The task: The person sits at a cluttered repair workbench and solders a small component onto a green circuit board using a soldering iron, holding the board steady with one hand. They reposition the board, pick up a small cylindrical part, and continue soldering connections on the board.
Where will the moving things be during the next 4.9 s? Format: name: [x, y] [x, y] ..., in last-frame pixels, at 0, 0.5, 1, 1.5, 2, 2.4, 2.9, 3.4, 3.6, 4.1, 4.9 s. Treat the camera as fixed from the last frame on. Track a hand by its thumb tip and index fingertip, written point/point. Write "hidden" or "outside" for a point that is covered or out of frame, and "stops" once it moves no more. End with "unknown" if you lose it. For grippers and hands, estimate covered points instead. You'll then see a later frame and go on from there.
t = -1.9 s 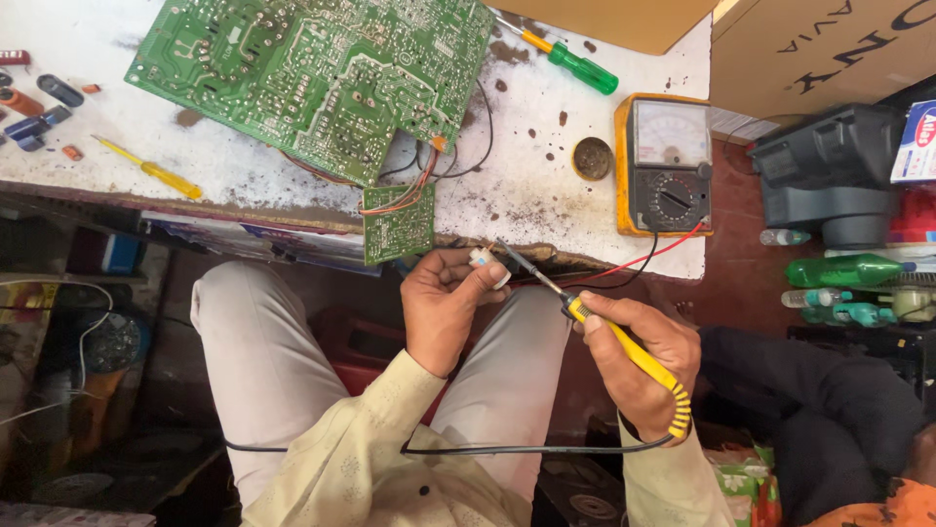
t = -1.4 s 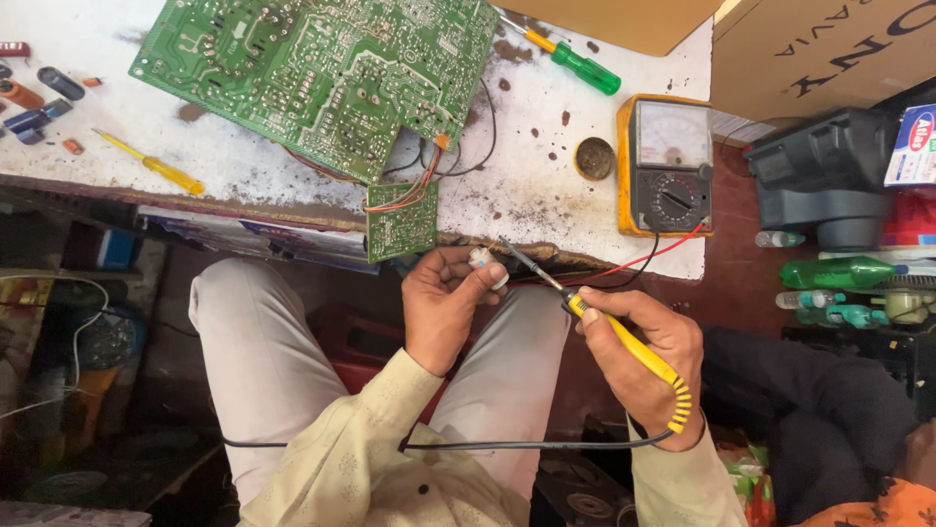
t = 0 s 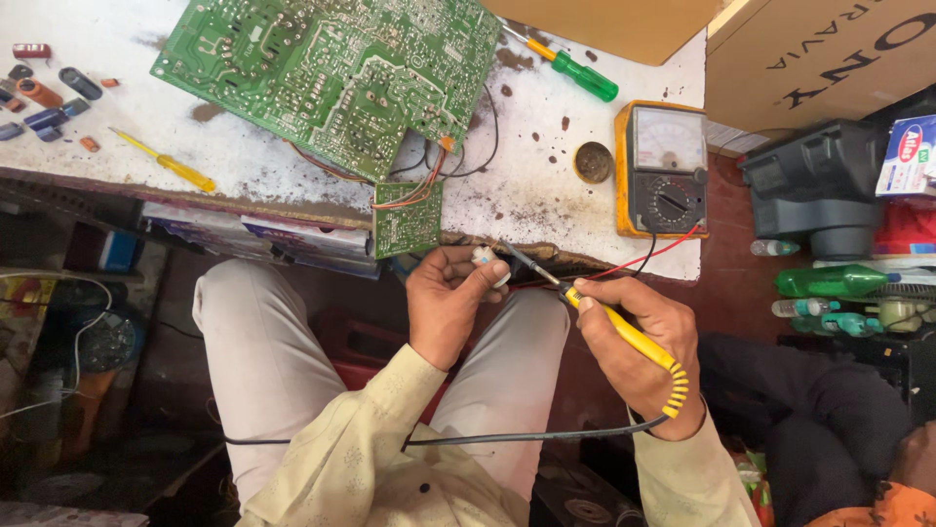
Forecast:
yellow-handled soldering iron: [589, 307] [589, 311] [645, 318] [698, 324] [752, 330] [682, 273] [655, 234] [650, 228] [702, 255] [612, 256] [440, 178]
small white solder spool: [490, 263] [490, 265] [353, 268] [188, 270] [568, 166] hidden hidden hidden [559, 145] [414, 279] [337, 275]
small green circuit board: [408, 218] [408, 218] [408, 218] [408, 218] [408, 218] [408, 218] [408, 218] [408, 218] [408, 218] [408, 218] [367, 215]
left hand: [498, 266]/[483, 257] [495, 269]/[481, 261] [146, 435]/[152, 435] [210, 281]/[179, 264] [576, 174]/[563, 164] [578, 154]/[561, 153] [579, 153]/[562, 156] [580, 156]/[562, 155] [591, 158]/[567, 143] [425, 289]/[407, 265] [353, 283]/[325, 255]
right hand: [591, 305]/[582, 290] [590, 308]/[582, 293] [621, 295]/[613, 274] unknown

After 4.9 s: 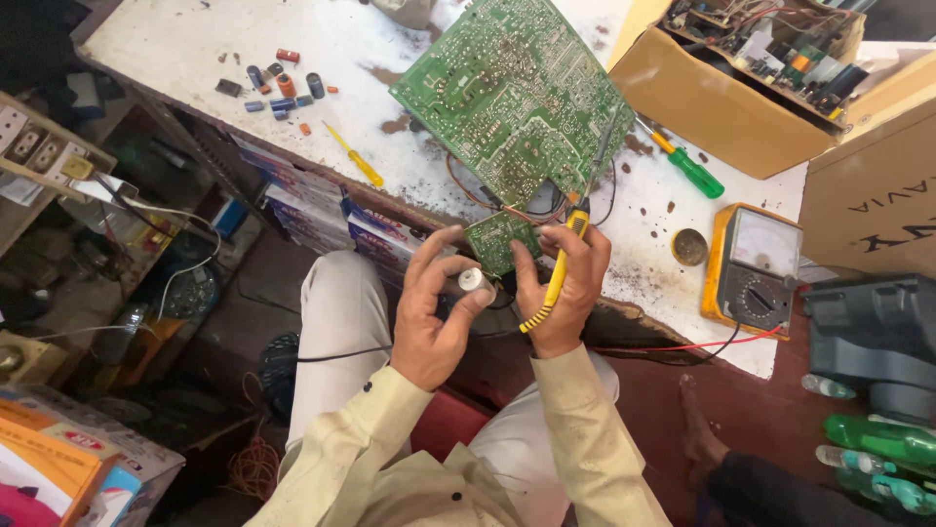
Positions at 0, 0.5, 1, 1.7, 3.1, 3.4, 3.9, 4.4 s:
yellow-handled soldering iron: [576, 227] [588, 231] [592, 232] [558, 233] [578, 225] [572, 225] [649, 280] [661, 332]
small white solder spool: [474, 283] [479, 275] [481, 276] [487, 280] [457, 269] [457, 259] stops
left hand: [484, 292]/[471, 264] [488, 274]/[478, 264] [485, 281]/[480, 263] [483, 289]/[499, 265] [455, 269]/[461, 248] [456, 265]/[457, 237] stops
right hand: [516, 245]/[549, 227] [534, 248]/[560, 234] [534, 248]/[561, 236] [517, 258]/[534, 250] [520, 238]/[548, 227] [516, 238]/[542, 228] [607, 293]/[616, 283] [641, 401]/[648, 338]

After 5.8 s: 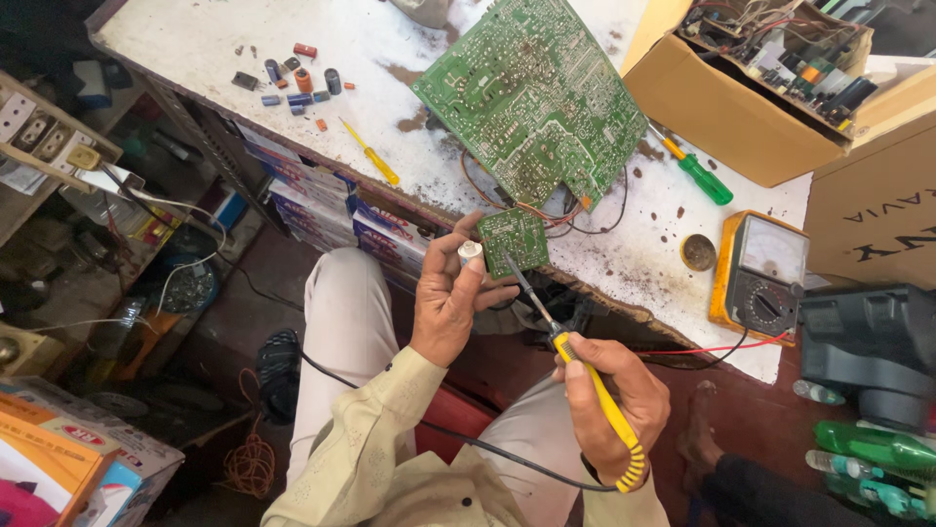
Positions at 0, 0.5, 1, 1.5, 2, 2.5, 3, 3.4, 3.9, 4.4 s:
yellow-handled soldering iron: [570, 353] [561, 336] [562, 331] [560, 331] [560, 335] [559, 335] [560, 331] [568, 350] [572, 349] [571, 341]
right hand: [577, 364]/[575, 342] [568, 346]/[566, 323] [563, 338]/[568, 318] [557, 342]/[563, 318] [561, 343]/[563, 319] [557, 344]/[561, 319] [555, 341]/[558, 318] [569, 356]/[570, 335] [577, 357]/[576, 337] [575, 349]/[573, 327]

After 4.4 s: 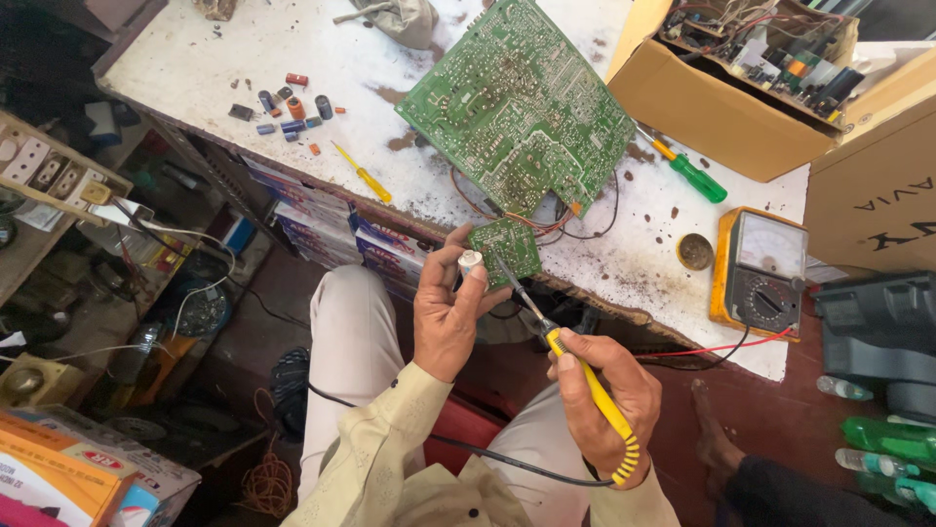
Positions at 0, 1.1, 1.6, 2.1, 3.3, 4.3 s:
right hand: [568, 356]/[564, 334] [554, 347]/[555, 326] [546, 353]/[547, 330] [545, 352]/[546, 331] [565, 358]/[564, 339] [555, 348]/[555, 327]

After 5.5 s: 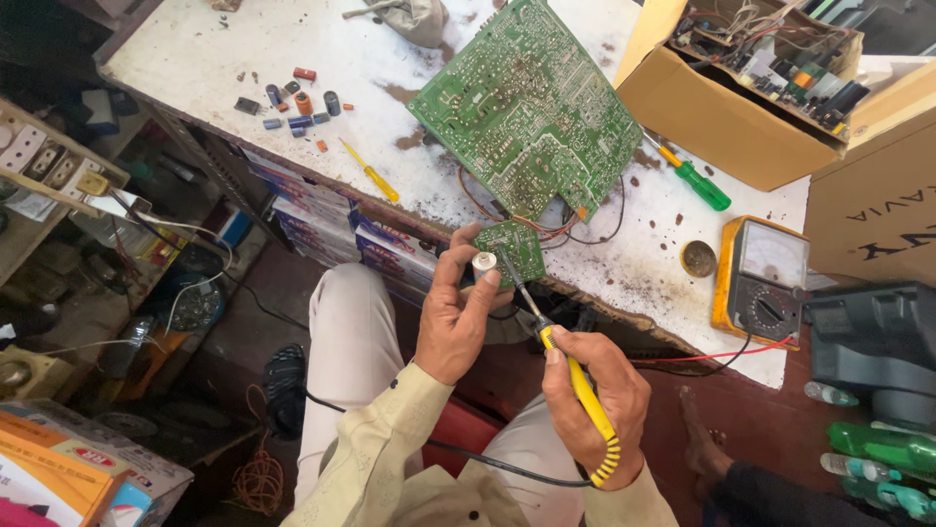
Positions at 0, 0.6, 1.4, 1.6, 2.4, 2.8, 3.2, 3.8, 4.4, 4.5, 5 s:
yellow-handled soldering iron: [557, 346] [575, 355] [564, 345] [558, 345] [580, 366] [581, 358] [573, 346] [562, 341] [566, 341] [566, 341] [599, 372]
left hand: [493, 276]/[487, 253] [497, 276]/[490, 250] [498, 275]/[488, 250] [495, 276]/[486, 251] [500, 278]/[492, 253] [503, 275]/[493, 252] [502, 275]/[494, 252] [500, 276]/[491, 251] [499, 276]/[488, 252] [500, 276]/[489, 252] [468, 284]/[459, 249]
right hand: [558, 353]/[560, 334] [579, 362]/[578, 342] [565, 352]/[565, 330] [556, 353]/[559, 331] [583, 370]/[584, 350] [587, 364]/[586, 345] [577, 353]/[577, 334] [565, 344]/[565, 327] [566, 343]/[567, 326] [566, 343]/[567, 326] [604, 368]/[606, 346]

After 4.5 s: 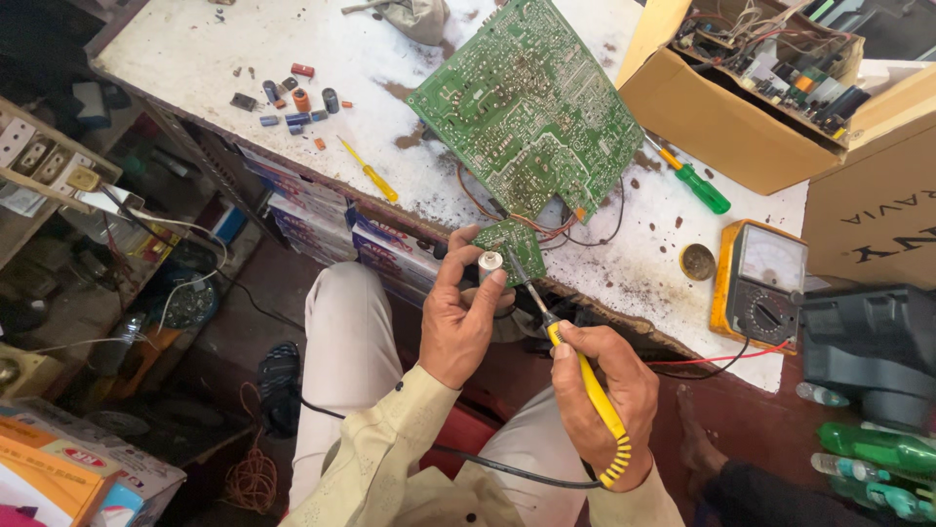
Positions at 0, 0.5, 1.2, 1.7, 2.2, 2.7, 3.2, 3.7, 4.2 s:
yellow-handled soldering iron: [565, 344] [598, 377] [685, 384] [688, 391] [663, 381] [655, 377] [641, 374] [604, 360] [590, 346]
small white solder spool: [490, 265] [473, 268] [402, 276] [522, 296] [505, 279] [507, 274] [505, 269] stops
small green circuit board: [510, 252] [513, 256] [513, 256] [531, 256] stops
left hand: [498, 277]/[487, 252] [465, 285]/[456, 249] [396, 278]/[393, 255] [522, 308]/[519, 282] [509, 289]/[507, 268] [512, 286]/[506, 265] [512, 279]/[506, 260] stops
right hand: [565, 347]/[565, 329] [603, 372]/[605, 351] [700, 388]/[699, 375] [700, 404]/[699, 382] [676, 395]/[675, 371] [666, 390]/[664, 363] [649, 386]/[650, 360] [608, 368]/[607, 346] [596, 353]/[594, 332]

